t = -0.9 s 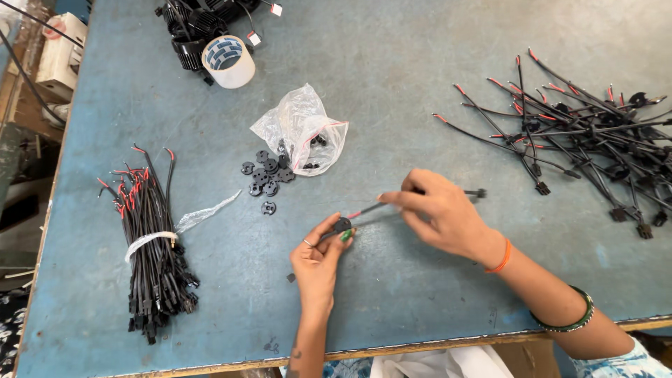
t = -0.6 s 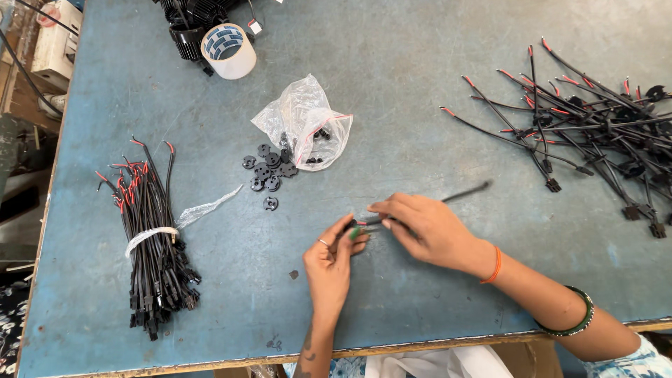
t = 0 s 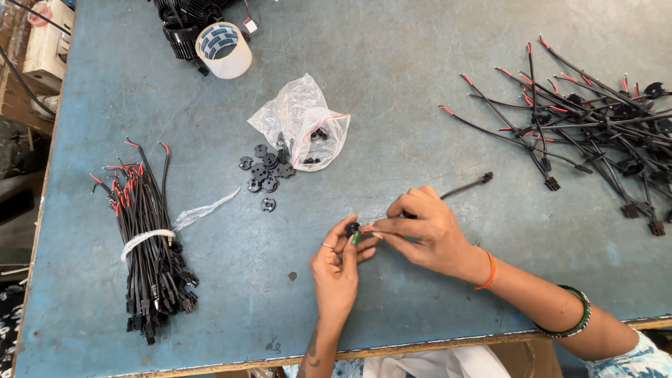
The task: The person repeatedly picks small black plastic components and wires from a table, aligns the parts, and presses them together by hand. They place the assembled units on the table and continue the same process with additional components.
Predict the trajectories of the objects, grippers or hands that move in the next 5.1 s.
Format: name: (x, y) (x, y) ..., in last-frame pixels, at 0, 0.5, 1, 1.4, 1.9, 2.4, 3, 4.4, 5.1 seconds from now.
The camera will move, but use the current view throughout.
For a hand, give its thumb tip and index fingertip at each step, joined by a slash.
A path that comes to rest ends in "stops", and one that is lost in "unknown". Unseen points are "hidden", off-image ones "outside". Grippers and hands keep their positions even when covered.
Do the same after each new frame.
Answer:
black cable with red wire tip and connector: (427, 204) (431, 202) (433, 208) (426, 210) (423, 210) (422, 211) (426, 235) (410, 247) (416, 239)
small black plastic disc: (353, 229) (365, 234) (365, 234) (367, 240) (368, 236) (369, 235) (367, 242) (373, 242) hidden
left hand: (353, 238)/(354, 216) (369, 244)/(362, 217) (368, 244)/(360, 218) (372, 248)/(360, 219) (372, 247)/(347, 217) (370, 248)/(347, 228) (368, 247)/(361, 231) (370, 249)/(364, 249) (356, 246)/(359, 241)
right hand: (381, 238)/(373, 227) (380, 239)/(376, 227) (379, 245)/(376, 229) (377, 246)/(375, 233) (384, 239)/(368, 214) (384, 237)/(381, 227) (387, 240)/(370, 228) (381, 246)/(384, 240) (372, 257)/(375, 242)

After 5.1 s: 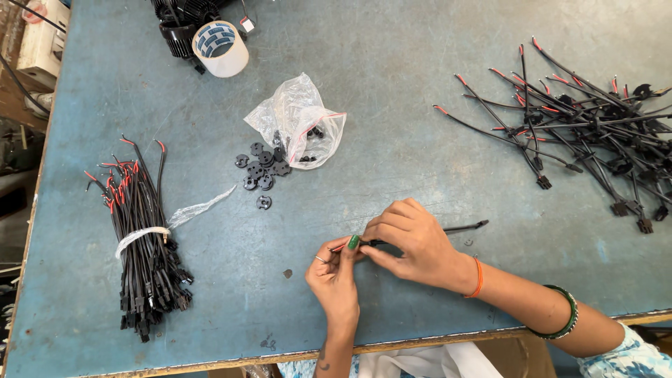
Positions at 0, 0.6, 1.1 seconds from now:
black cable with red wire tip and connector: (410, 236) (425, 232) (439, 226)
left hand: (351, 243)/(354, 238) (340, 216)/(346, 213) (336, 115)/(337, 105)
right hand: (366, 253)/(369, 238) (378, 227)/(372, 214) (386, 217)/(379, 209)

